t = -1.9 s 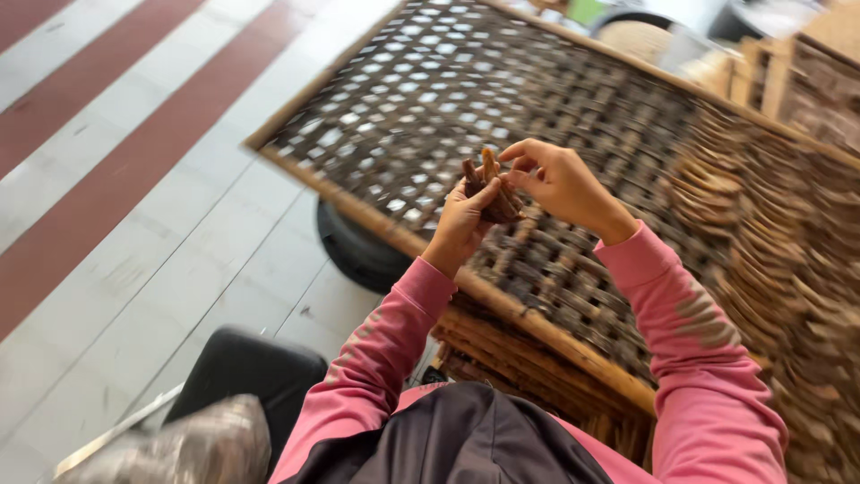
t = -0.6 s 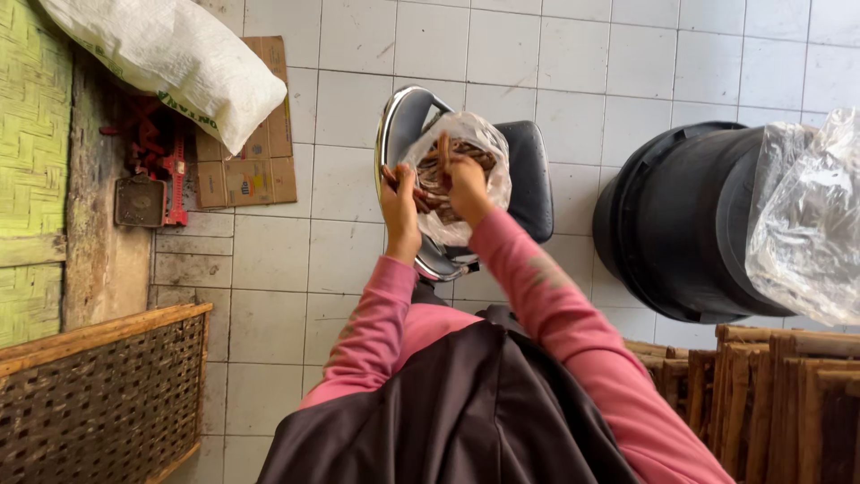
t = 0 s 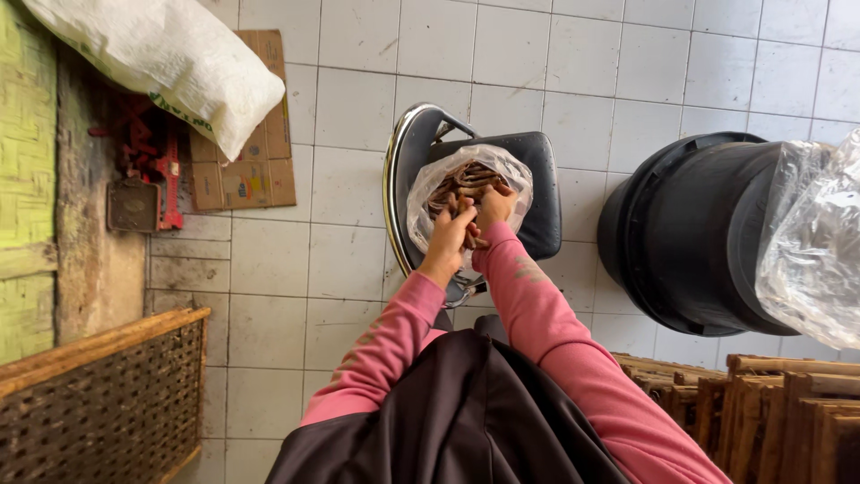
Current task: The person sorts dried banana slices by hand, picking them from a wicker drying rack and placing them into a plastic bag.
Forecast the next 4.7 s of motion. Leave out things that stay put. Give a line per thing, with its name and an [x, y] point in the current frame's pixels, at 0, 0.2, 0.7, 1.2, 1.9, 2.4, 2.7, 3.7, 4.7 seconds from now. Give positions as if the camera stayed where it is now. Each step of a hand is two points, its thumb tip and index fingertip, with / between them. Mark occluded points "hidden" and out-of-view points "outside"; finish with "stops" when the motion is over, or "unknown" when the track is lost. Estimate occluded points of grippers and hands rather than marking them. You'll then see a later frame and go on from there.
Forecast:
handful of dried banana slices: [461, 219] [463, 203] [460, 198] [476, 205] [478, 207] [478, 207] [478, 206] hidden hidden
left hand: [471, 210]/[470, 205] [475, 196]/[472, 195] [463, 197]/[461, 188] [464, 200]/[458, 199] [465, 192]/[451, 190] [475, 206]/[457, 198] [469, 199]/[455, 183] [460, 196]/[455, 193] [456, 198]/[451, 183]
right hand: [490, 183]/[501, 182] [497, 189]/[507, 190] [471, 200]/[472, 198] [496, 210]/[493, 198] [496, 201]/[495, 191] [498, 200]/[499, 190] [499, 201]/[496, 189] [488, 211]/[482, 203] [492, 197]/[487, 191]

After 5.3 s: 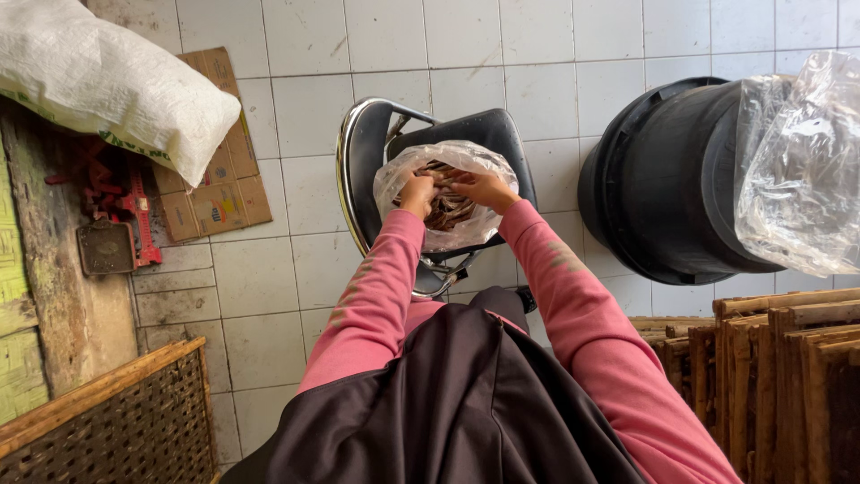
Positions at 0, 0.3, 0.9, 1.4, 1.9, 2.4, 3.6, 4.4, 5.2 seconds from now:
clear plastic bag of banana slices: [446, 194] [446, 194] [446, 194] [437, 188] [423, 190] stops
left hand: [430, 179]/[426, 165] [430, 181]/[431, 172] [448, 186]/[440, 173] [386, 174]/[374, 165] [395, 173]/[392, 147] [377, 203]/[309, 190] [394, 224]/[380, 190] [426, 169]/[413, 152] [420, 184]/[401, 156]
right hand: [456, 186]/[453, 177] [465, 189]/[462, 184] [455, 189]/[452, 180] [398, 184]/[399, 162] [397, 191]/[396, 164] [400, 188]/[404, 160] [387, 200]/[385, 187] [407, 179]/[408, 168] [421, 198]/[420, 190]

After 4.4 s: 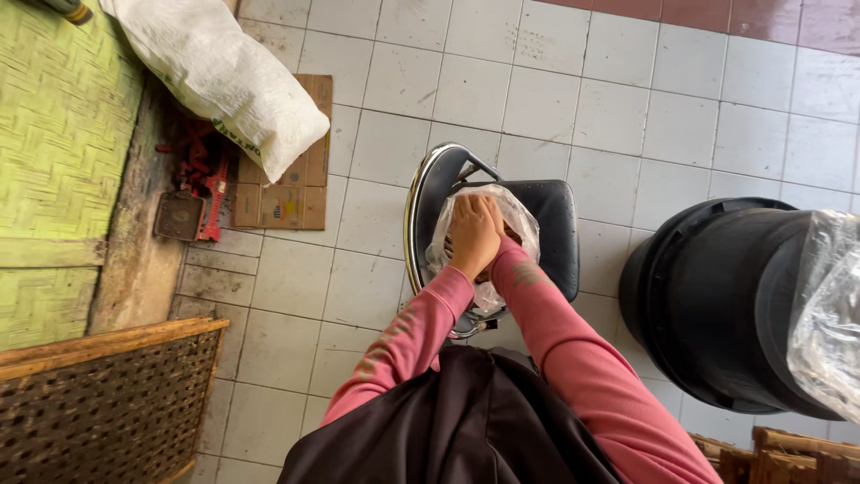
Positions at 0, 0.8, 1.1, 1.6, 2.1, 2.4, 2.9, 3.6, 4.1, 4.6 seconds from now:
clear plastic bag of banana slices: [486, 242] [486, 242] [480, 240] [481, 236] [469, 236] [467, 233] [467, 219] [468, 193] [450, 224] [450, 224]
left hand: [489, 215]/[480, 197] [472, 226]/[459, 197] [475, 227]/[465, 211] [475, 225]/[461, 208] [473, 214]/[457, 198] [475, 238]/[453, 224] [474, 222]/[454, 207] [434, 236]/[441, 234] [668, 355]/[706, 326] outside
right hand: [462, 220]/[465, 209] [472, 239]/[472, 232] [476, 237]/[477, 229] [464, 233]/[463, 226] [476, 237]/[477, 233] [465, 243]/[468, 225] [467, 234]/[474, 206] [492, 246]/[485, 240] [717, 322]/[762, 284] outside

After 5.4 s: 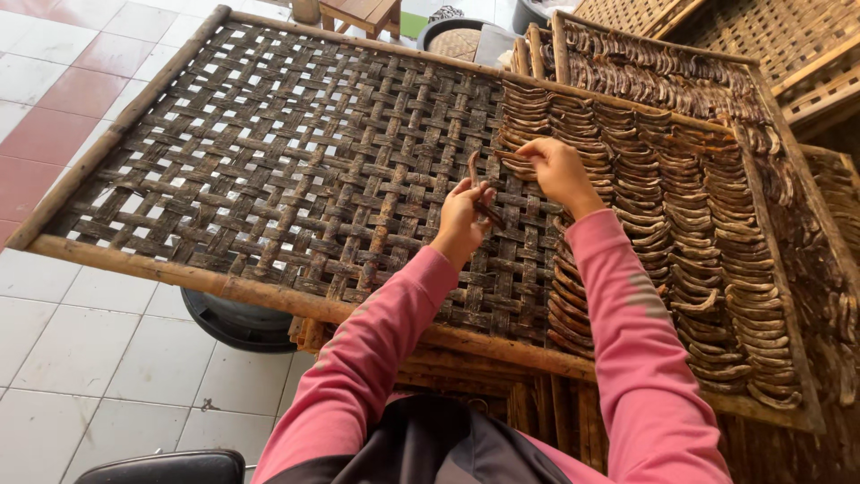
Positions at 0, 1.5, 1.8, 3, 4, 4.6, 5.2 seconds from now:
small bunch of dried banana slices: [482, 198] outside outside outside outside outside outside
left hand: [475, 189]/[470, 179] outside outside outside outside outside outside
right hand: [527, 162]/[519, 157] outside outside outside outside outside outside

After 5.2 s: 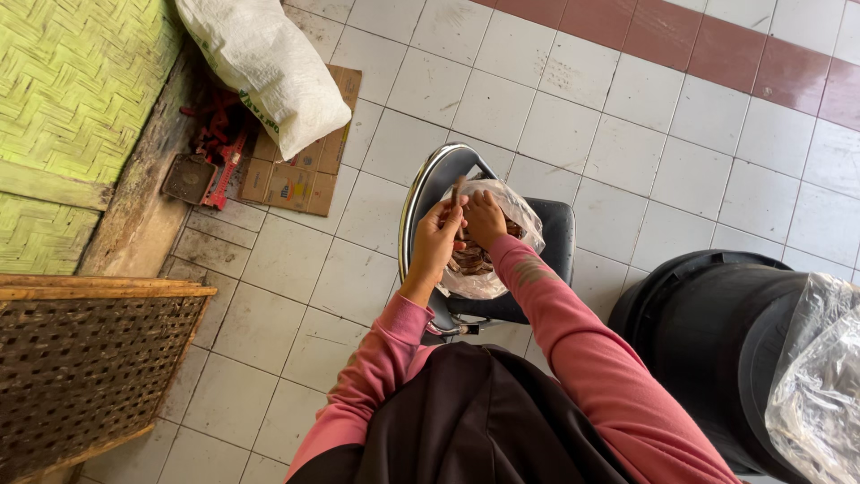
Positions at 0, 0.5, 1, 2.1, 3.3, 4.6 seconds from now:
left hand: [460, 208]/[467, 201] [474, 202]/[466, 192] [429, 212]/[406, 171] [442, 200]/[430, 169] [425, 212]/[419, 191] [717, 400]/[741, 381]
right hand: [469, 219]/[467, 206] [480, 215]/[480, 197] [471, 205]/[466, 201] [483, 223]/[482, 213] [466, 213]/[483, 204] [775, 440]/[785, 423]

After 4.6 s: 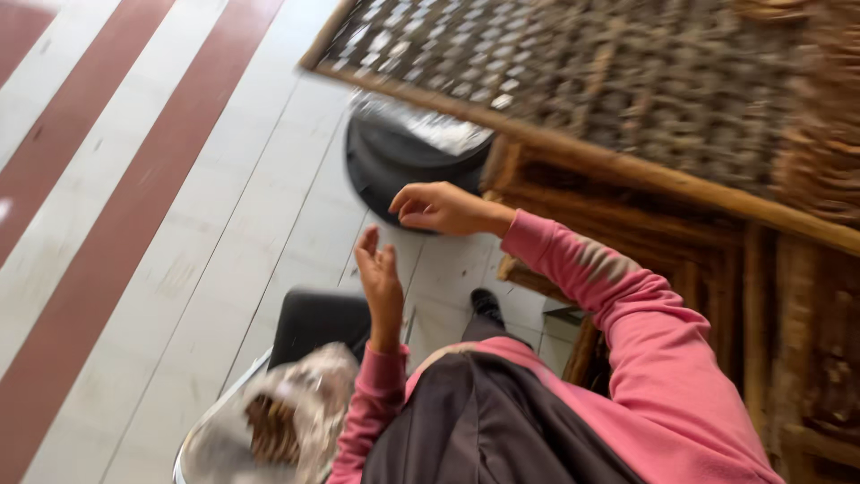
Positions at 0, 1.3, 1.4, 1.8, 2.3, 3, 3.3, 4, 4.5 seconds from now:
handful of dried banana slices: hidden outside outside outside outside [433, 144] [329, 297] [313, 479] [319, 460]
left hand: [390, 247]/[376, 227] [655, 41]/[665, 37] [655, 41]/[666, 41] [652, 37]/[663, 36] [654, 46]/[664, 44] [406, 160]/[428, 129] [332, 285]/[318, 277] [308, 471]/[295, 476] [311, 456]/[301, 462]
right hand: [404, 221]/[394, 211] [736, 18]/outside [741, 14]/outside outside outside [450, 155]/[432, 138] [338, 271]/[321, 260] [293, 396]/[286, 399] [320, 390]/[312, 379]

